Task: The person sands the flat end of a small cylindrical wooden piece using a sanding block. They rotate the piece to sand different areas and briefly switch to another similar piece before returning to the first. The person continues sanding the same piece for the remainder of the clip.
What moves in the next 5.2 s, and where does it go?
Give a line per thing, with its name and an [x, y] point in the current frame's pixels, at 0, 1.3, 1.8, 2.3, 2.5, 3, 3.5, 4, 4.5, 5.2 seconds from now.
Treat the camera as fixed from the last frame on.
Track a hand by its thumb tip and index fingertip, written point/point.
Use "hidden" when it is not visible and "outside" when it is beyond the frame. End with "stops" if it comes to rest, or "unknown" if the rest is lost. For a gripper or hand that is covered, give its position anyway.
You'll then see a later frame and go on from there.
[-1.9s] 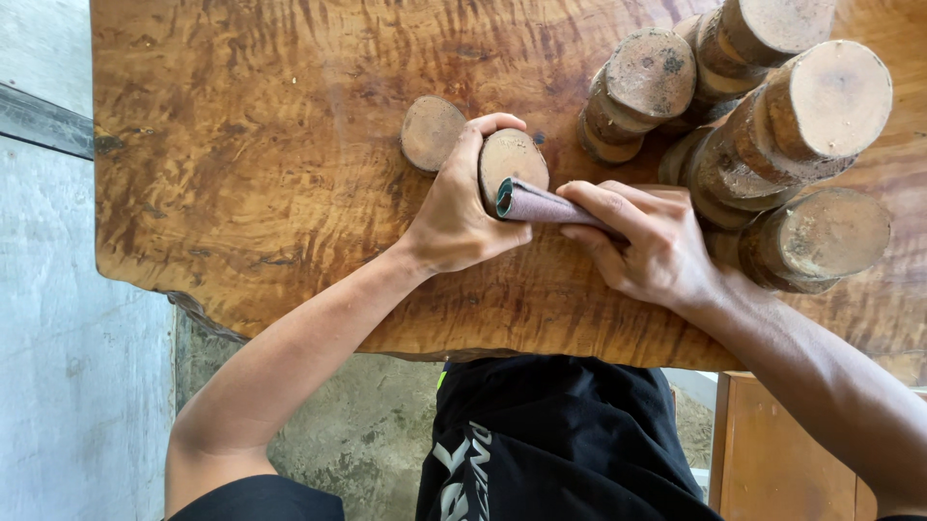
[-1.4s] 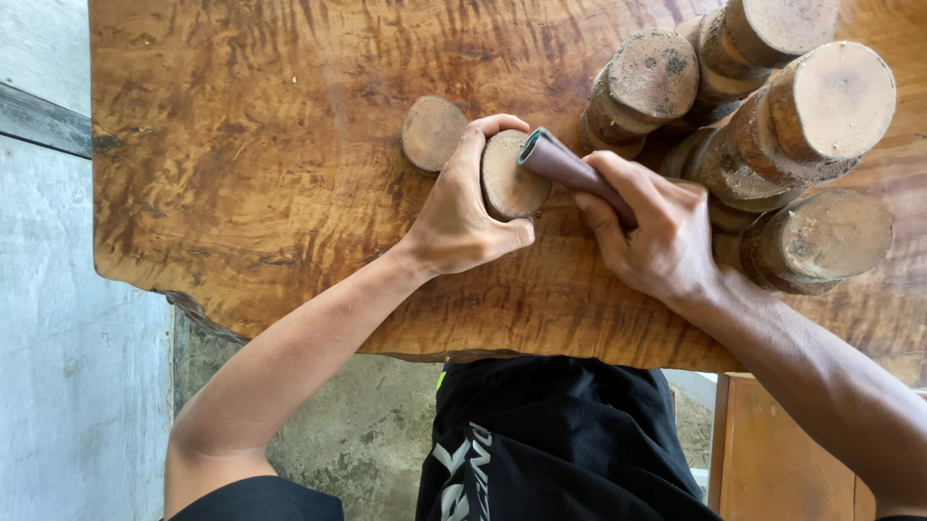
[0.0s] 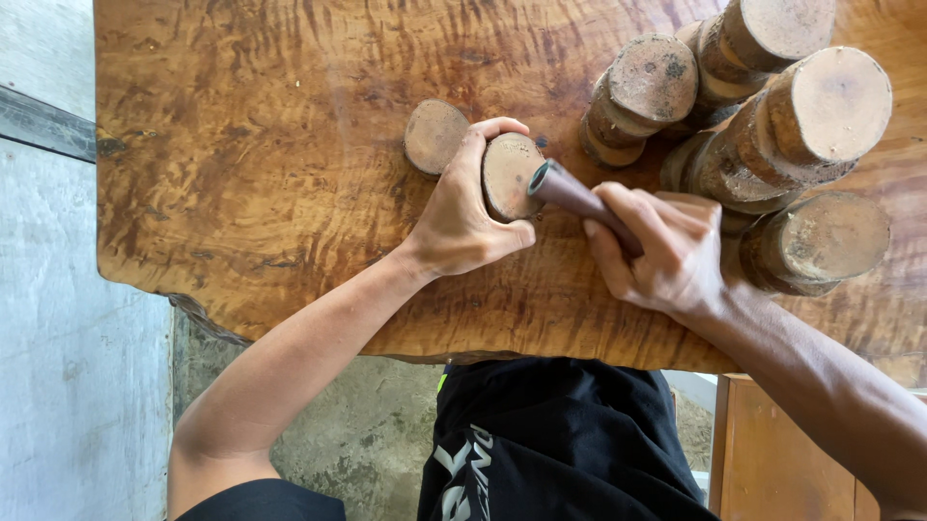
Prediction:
rolled purple sandpaper: [577, 198] [551, 196] [544, 190] [542, 165] [555, 147] [534, 173] [531, 185] [538, 197] [561, 168] [570, 158]
right hand: [591, 222]/[590, 194] [570, 216]/[569, 183] [560, 210]/[559, 176] [559, 190]/[562, 153] [564, 183]/[571, 142] [555, 196]/[559, 154] [549, 208]/[547, 168] [560, 218]/[554, 180] [569, 203]/[571, 166] [578, 194]/[585, 158]

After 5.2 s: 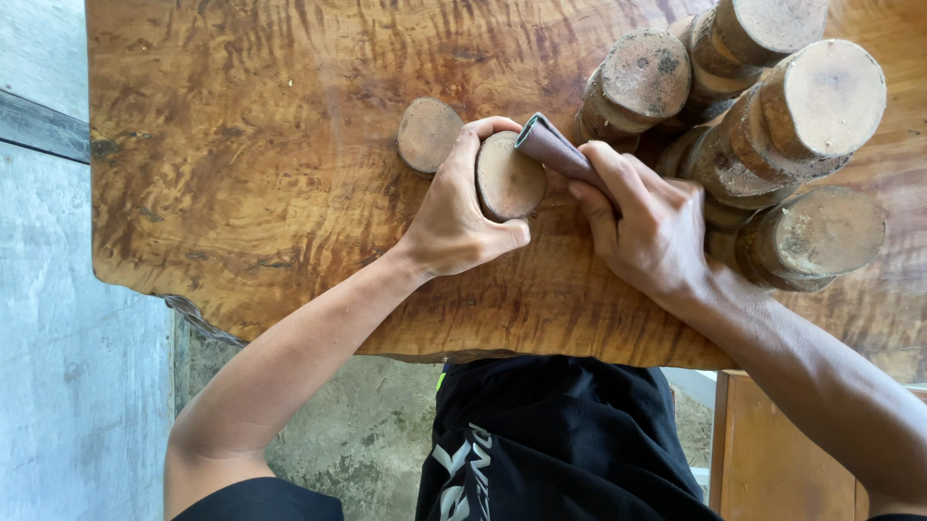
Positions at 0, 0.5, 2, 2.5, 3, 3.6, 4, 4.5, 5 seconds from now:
rolled purple sandpaper: [562, 156] [554, 178] [534, 207] [542, 179] [544, 171] [577, 150] [584, 156] stops
round wood slice with twig stub: [511, 175] [507, 177] [512, 176] [511, 178] [514, 179] [522, 175] [479, 130] [452, 130] [413, 106]
left hand: [517, 225]/[517, 127] [518, 228]/[519, 130] [520, 232]/[522, 135] [523, 232]/[522, 135] [526, 229]/[522, 131] [532, 226]/[526, 115] [501, 180]/[468, 54] [465, 111]/[462, 74] [399, 69]/[413, 42]
right hand: [570, 192]/[576, 156] [569, 206]/[575, 171] [553, 220]/[554, 185] [555, 207]/[558, 171] [550, 209]/[559, 166] [575, 176]/[598, 135] [579, 189]/[607, 149] [576, 190]/[603, 151] [575, 192]/[600, 155]

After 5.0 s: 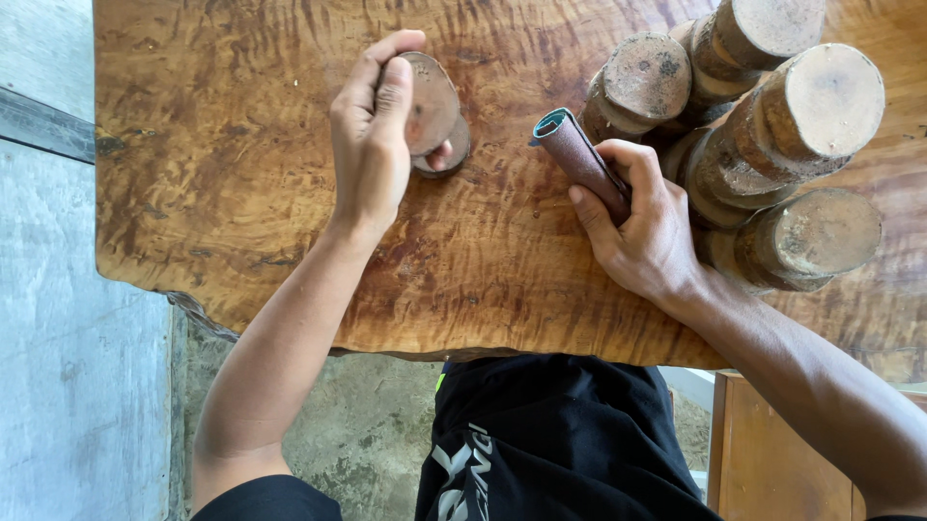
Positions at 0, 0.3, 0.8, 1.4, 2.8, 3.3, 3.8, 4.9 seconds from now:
rolled purple sandpaper: [579, 161] [577, 161] [577, 162] [534, 241] [528, 276] [531, 256] [533, 233] [528, 207]
round wood slice with twig stub: [420, 104] [417, 63] [434, 117] [439, 124] [424, 124] stops
round wood slice with dark speckles: [646, 81] [646, 81] [646, 81] [646, 81] [560, 174] [555, 233] [500, 138] [501, 167]
left hand: [405, 69]/[419, 43] [410, 94]/[424, 17] [429, 138]/[472, 96] [469, 153]/[452, 74] [573, 231]/[581, 116] [576, 286]/[581, 200] [461, 96]/[528, 100] [462, 114]/[532, 154]
right hand: [577, 192]/[601, 156] [576, 192]/[600, 155] [574, 192]/[598, 155] [553, 255]/[548, 221] [547, 278]/[547, 248] [550, 279]/[579, 272] [552, 252]/[546, 217] [551, 228]/[545, 181]

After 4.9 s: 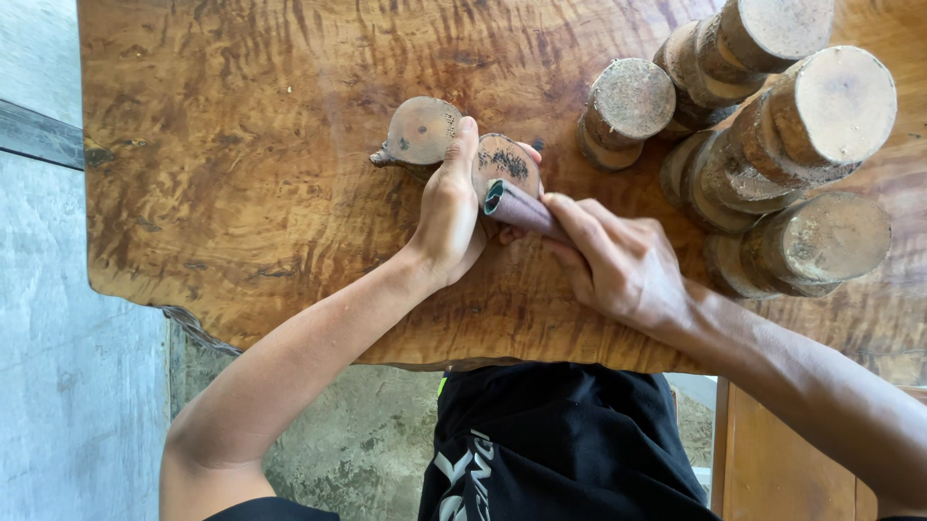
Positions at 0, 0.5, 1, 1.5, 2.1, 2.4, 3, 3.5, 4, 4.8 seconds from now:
rolled purple sandpaper: [533, 214] [559, 163] [544, 173] [545, 209] [554, 183] [549, 192] [535, 198] [551, 171] [538, 204] [538, 218]
left hand: [464, 120]/[536, 159] [477, 128]/[542, 186] [480, 125]/[541, 176] [485, 128]/[547, 178] [487, 129]/[544, 179] [487, 130]/[544, 181] [487, 127]/[548, 179] [495, 128]/[549, 190] [486, 127]/[546, 177] [486, 127]/[547, 172]
right hand: [556, 235]/[550, 188] [568, 208]/[564, 153] [561, 210]/[551, 158] [555, 237]/[555, 184] [558, 222]/[567, 181] [556, 226]/[563, 189] [556, 224]/[546, 182] [561, 213]/[560, 167] [555, 228]/[546, 185] [549, 239]/[555, 222]

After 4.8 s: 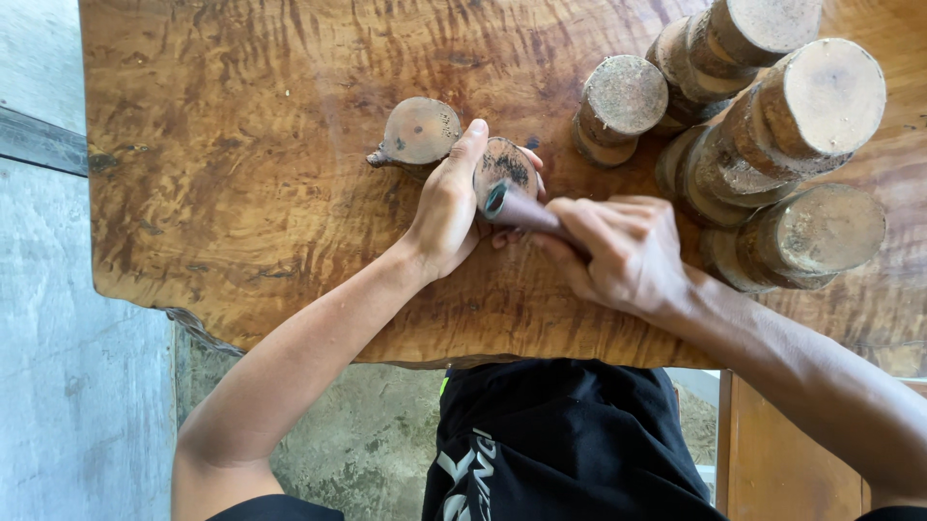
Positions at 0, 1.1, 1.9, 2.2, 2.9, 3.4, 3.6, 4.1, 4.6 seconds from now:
rolled purple sandpaper: [532, 214] [544, 170] [548, 170] [551, 170] [550, 170] [548, 178] [549, 190] [543, 196] [504, 267]
left hand: [479, 125]/[541, 169] [490, 138]/[546, 180] [496, 139]/[547, 190] [493, 140]/[542, 190] [492, 145]/[542, 193] [490, 137]/[540, 189] [490, 135]/[538, 192] [489, 133]/[548, 171] [492, 134]/[543, 159]
right hand: [544, 235]/[549, 218] [547, 201]/[553, 183] [556, 196]/[563, 173] [558, 199]/[563, 177] [557, 198]/[565, 174] [548, 200]/[550, 169] [550, 209]/[551, 183] [538, 217]/[545, 173] [528, 276]/[519, 239]

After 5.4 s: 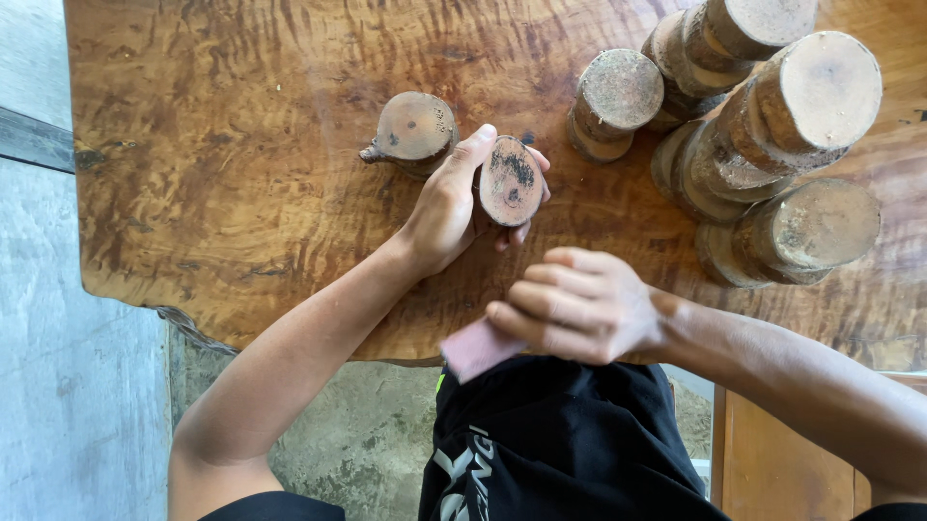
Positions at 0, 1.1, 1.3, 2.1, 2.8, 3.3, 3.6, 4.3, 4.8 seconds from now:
rolled purple sandpaper: [485, 344] [560, 170] [551, 188] [516, 203] [521, 196] [529, 180] [542, 171] [520, 199] [546, 168]
left hand: [488, 126]/[551, 161] [489, 129]/[538, 189] [491, 132]/[541, 191] [481, 134]/[541, 180] [483, 133]/[541, 173] [488, 133]/[542, 181] [491, 135]/[536, 195] [488, 135]/[541, 185] [486, 135]/[537, 185]
right hand: [516, 326]/[495, 315] [545, 205]/[551, 154] [546, 205]/[550, 161] [533, 216]/[527, 177] [533, 214]/[527, 175] [539, 202]/[535, 160] [543, 196]/[541, 155] [540, 212]/[532, 176] [547, 197]/[543, 156]

